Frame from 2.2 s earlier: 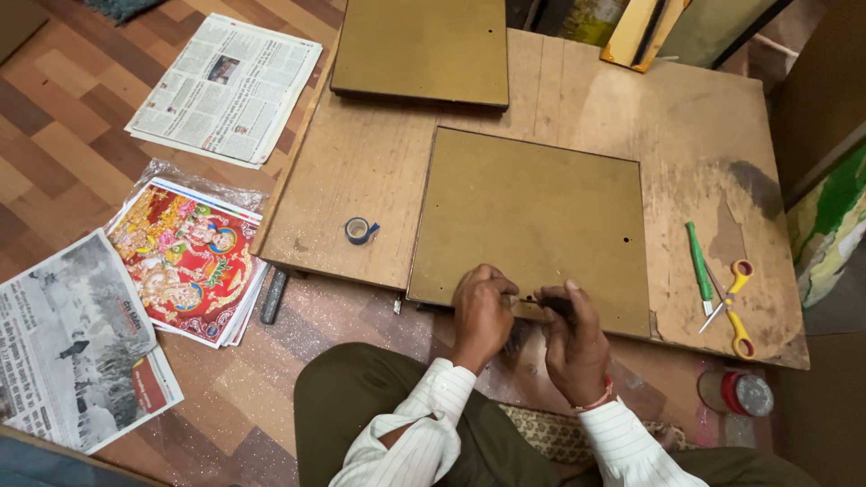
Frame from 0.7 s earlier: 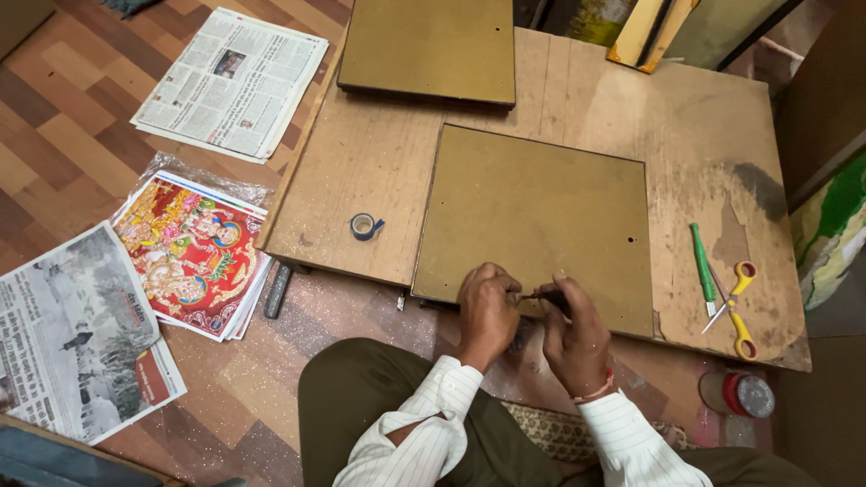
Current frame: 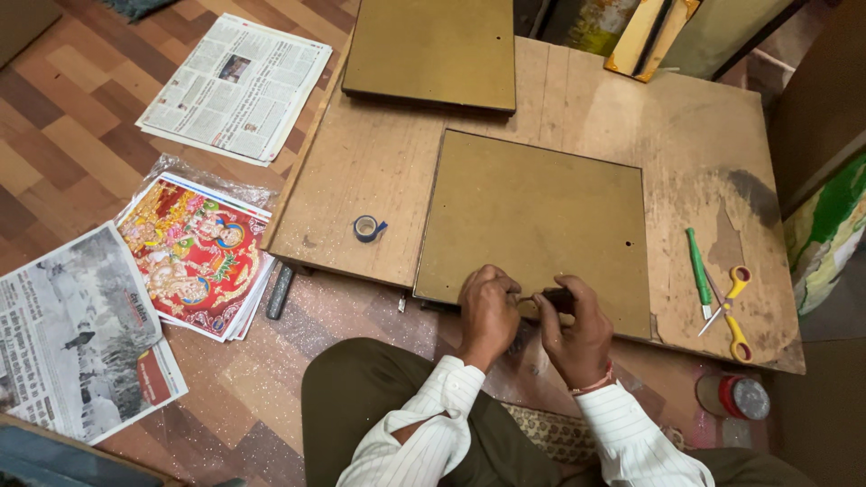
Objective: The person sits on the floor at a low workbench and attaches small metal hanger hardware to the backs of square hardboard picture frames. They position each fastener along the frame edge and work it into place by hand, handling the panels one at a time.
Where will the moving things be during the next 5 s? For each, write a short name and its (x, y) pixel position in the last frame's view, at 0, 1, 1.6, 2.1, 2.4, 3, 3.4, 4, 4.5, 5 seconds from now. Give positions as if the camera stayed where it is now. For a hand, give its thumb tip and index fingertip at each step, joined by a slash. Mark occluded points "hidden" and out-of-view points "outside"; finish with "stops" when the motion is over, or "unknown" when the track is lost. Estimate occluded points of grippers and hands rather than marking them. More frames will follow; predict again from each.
small dark-handled screwdriver: (548, 298) (541, 299) (560, 293) (564, 301) (575, 308) (578, 316) (581, 316) (589, 322) (580, 318) (577, 312)
left hand: (509, 295)/(516, 292) (516, 290)/(522, 287) (528, 298)/(530, 298) (519, 303)/(515, 314) (529, 304)/(526, 309) (549, 324)/(542, 317) stops
right hand: (540, 296)/(561, 276) (533, 305)/(547, 304) (542, 298)/(547, 274) (580, 317)/(572, 304) (581, 314)/(580, 309) (608, 336)/(582, 316) (595, 329)/(589, 322) (599, 316)/(594, 313) (611, 340)/(586, 328) (594, 325)/(584, 317)

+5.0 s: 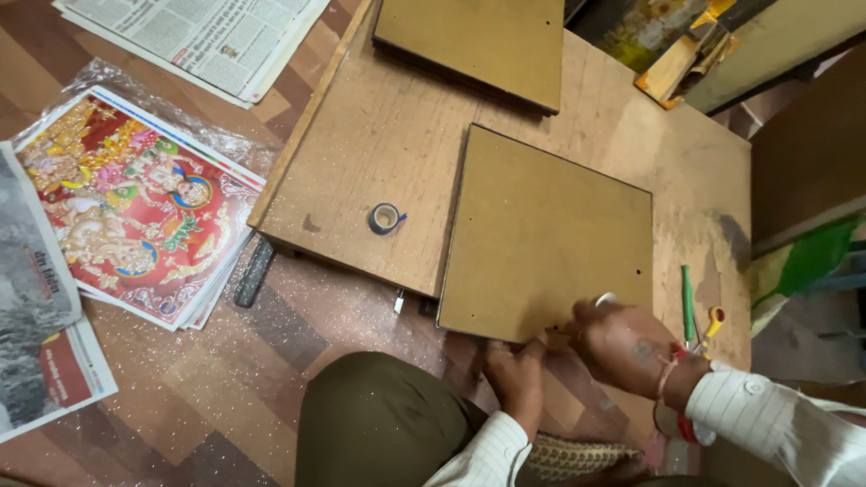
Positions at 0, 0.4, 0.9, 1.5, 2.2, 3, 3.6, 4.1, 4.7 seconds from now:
square brown hardboard picture frame: (549, 242) (549, 243) (548, 242) (548, 242) (548, 242) (549, 244) (550, 244) (547, 243) (518, 225)
small dark-handled screwdriver: (570, 329) (570, 334) (569, 333) (565, 341) (570, 340) (570, 338) (569, 336) (571, 331) (604, 334)
left hand: (541, 333)/(529, 322) (544, 336)/(531, 322) (543, 334)/(535, 327) (545, 334)/(538, 325) (548, 338)/(540, 328) (548, 339)/(534, 328) (537, 343)/(538, 335) (520, 325)/(523, 326) (458, 288)/(448, 292)
right hand: (585, 345)/(575, 335) (564, 340)/(575, 339) (582, 350)/(570, 340) (573, 355)/(551, 342) (585, 360)/(569, 340) (582, 337)/(578, 341) (588, 355)/(575, 346) (585, 343)/(582, 339) (583, 332)/(584, 343)

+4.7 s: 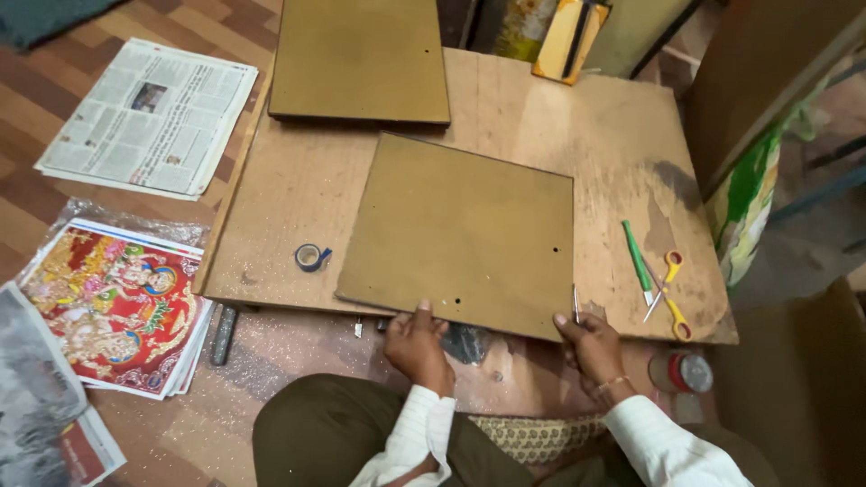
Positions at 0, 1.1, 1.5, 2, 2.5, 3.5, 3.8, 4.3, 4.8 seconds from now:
square brown hardboard picture frame: (464, 231) (448, 224) (448, 225) (444, 226) (439, 227) (440, 227) (443, 226) (447, 229) (452, 229)
small dark-handled screwdriver: (576, 310) (567, 307) (554, 305) (542, 308) (535, 313) (535, 310) (563, 316) (595, 322) (567, 314)
left hand: (423, 304)/(417, 310) (418, 352)/(414, 347) (449, 349)/(449, 343) (491, 308)/(498, 304) (487, 311)/(492, 307) (494, 306)/(493, 303) (497, 304)/(497, 301) (504, 311)/(509, 307) (511, 315)/(518, 314)
right hand: (555, 313)/(562, 324) (542, 304)/(543, 307) (527, 307)/(533, 305) (516, 310)/(527, 306) (512, 313)/(520, 308) (513, 315)/(521, 312) (546, 309)/(550, 310) (583, 327)/(600, 306) (566, 317)/(591, 286)

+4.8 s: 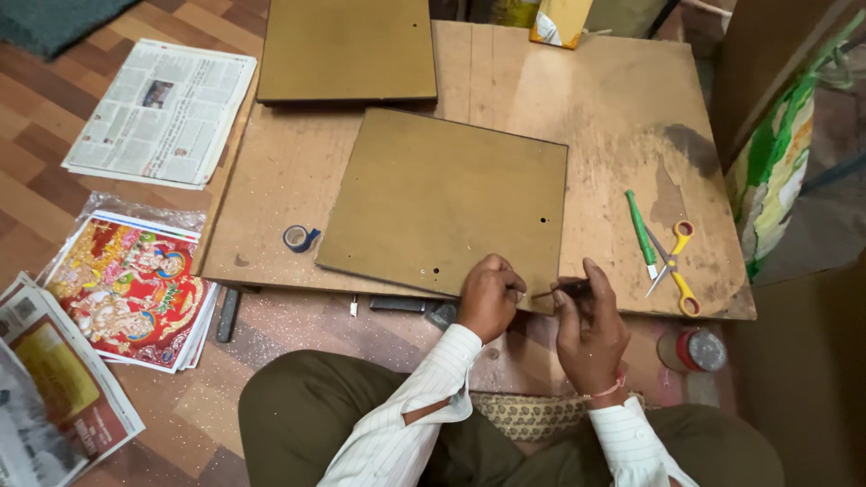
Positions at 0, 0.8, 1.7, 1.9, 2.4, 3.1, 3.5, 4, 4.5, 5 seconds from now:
small dark-handled screwdriver: (564, 289) (552, 289) (550, 292) (546, 291) (551, 293) (567, 299) (574, 308) (566, 305) stops
right hand: (564, 293)/(589, 259) (554, 295)/(572, 260) (542, 296)/(563, 266) (546, 296)/(557, 268) (546, 295)/(565, 263) (553, 297)/(578, 282) (572, 316)/(579, 301) (578, 319)/(576, 304) (575, 322)/(568, 307) (574, 322)/(567, 308)

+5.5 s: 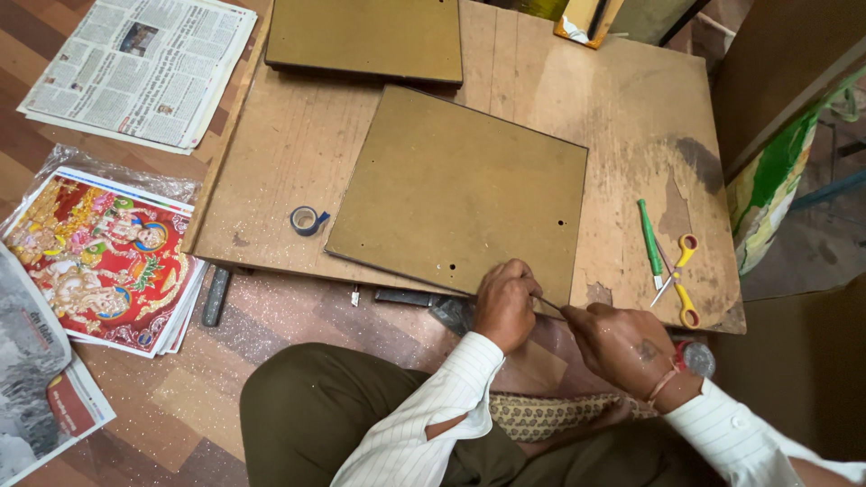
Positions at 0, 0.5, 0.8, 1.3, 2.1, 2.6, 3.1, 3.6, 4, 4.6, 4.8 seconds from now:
small dark-handled screwdriver: (562, 311) (574, 308) (569, 307) (574, 308) (568, 306) (566, 305) (570, 299) (573, 302) (567, 305) (581, 291) (618, 290)
right hand: (577, 327)/(560, 309) (589, 309)/(581, 315) (593, 326)/(580, 313) (580, 303)/(576, 301) (575, 310)/(566, 310) (582, 315)/(572, 308) (589, 322)/(559, 309) (579, 304)/(571, 305) (583, 320)/(568, 313) (575, 304)/(574, 295) (588, 288)/(599, 288)

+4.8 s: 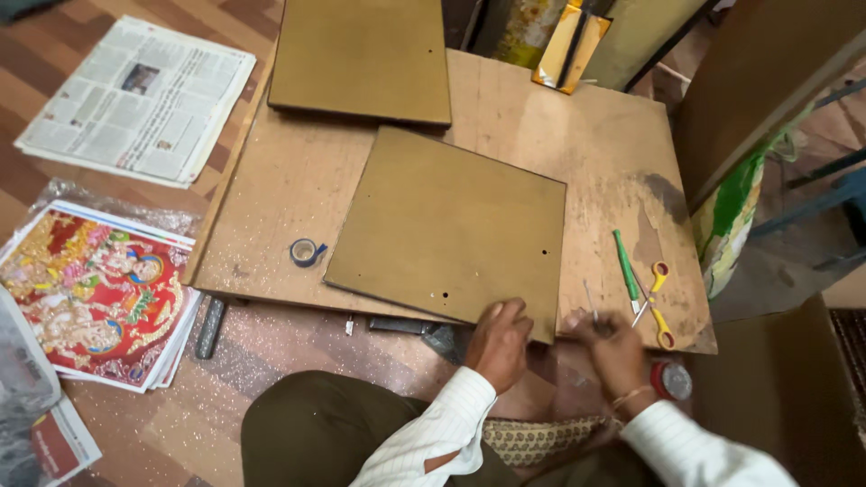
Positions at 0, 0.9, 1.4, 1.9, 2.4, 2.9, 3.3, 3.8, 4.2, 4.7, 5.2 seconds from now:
square brown hardboard picture frame: (455, 233) (467, 227) (478, 224) (484, 223) (484, 222) (484, 222) (489, 224) stops
small dark-handled screwdriver: (598, 317) (593, 289) (559, 306) (443, 370) (449, 363) (456, 359) (488, 319) (474, 306) (471, 306) (474, 291) (465, 291)
left hand: (516, 338)/(524, 331) (379, 304)/(364, 304) (415, 304)/(403, 305) (417, 302)/(419, 306) (425, 300)/(419, 303) (426, 299)/(418, 303) (433, 298)/(428, 301) (440, 302)/(435, 305) stops
right hand: (571, 316)/(580, 315) (569, 289)/(580, 285) (542, 300)/(541, 299) (444, 379)/(438, 368) (451, 378)/(441, 364) (451, 363)/(447, 354) (473, 331)/(472, 323) (460, 310)/(460, 302) (459, 310)/(459, 300) (458, 303)/(460, 298) (454, 302)/(458, 296)

